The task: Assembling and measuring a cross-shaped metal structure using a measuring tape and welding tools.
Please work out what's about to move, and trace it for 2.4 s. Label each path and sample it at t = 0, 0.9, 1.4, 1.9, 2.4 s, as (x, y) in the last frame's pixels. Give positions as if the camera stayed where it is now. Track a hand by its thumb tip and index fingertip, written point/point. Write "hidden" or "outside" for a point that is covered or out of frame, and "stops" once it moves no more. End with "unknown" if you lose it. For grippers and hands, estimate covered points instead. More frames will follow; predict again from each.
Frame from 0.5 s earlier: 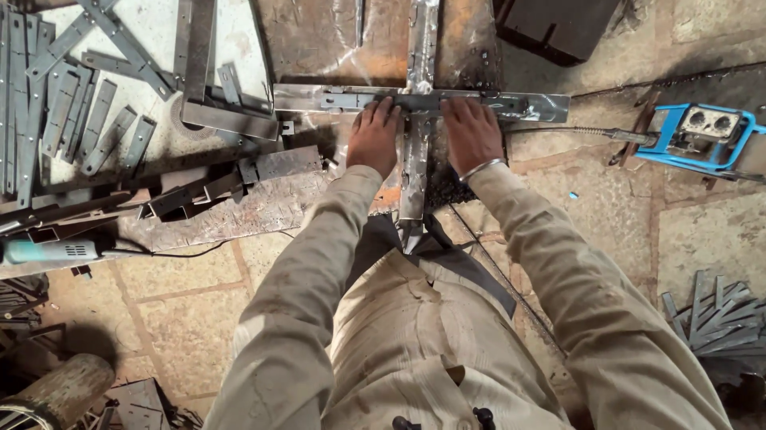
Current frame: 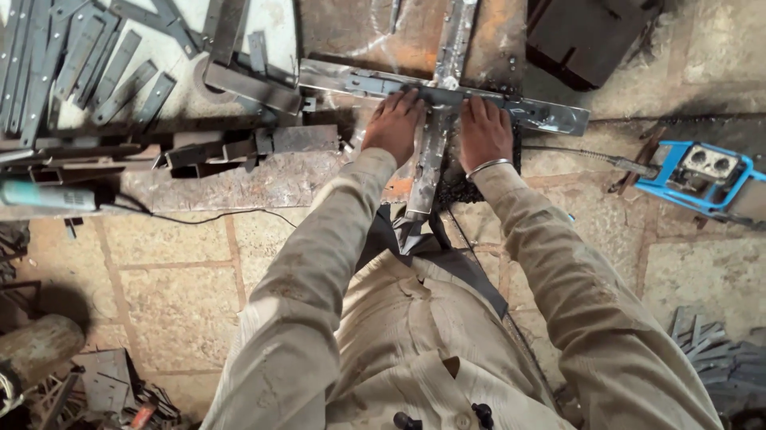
left hand: (410, 125)/(418, 103) (229, 222)/(233, 207) (59, 118)/(72, 84) (167, 117)/(155, 82) (143, 78)/(138, 70)
right hand: (466, 130)/(465, 104) (336, 139)/(345, 127) (307, 144)/(318, 132) (390, 230)/(403, 222) (386, 235)/(398, 226)

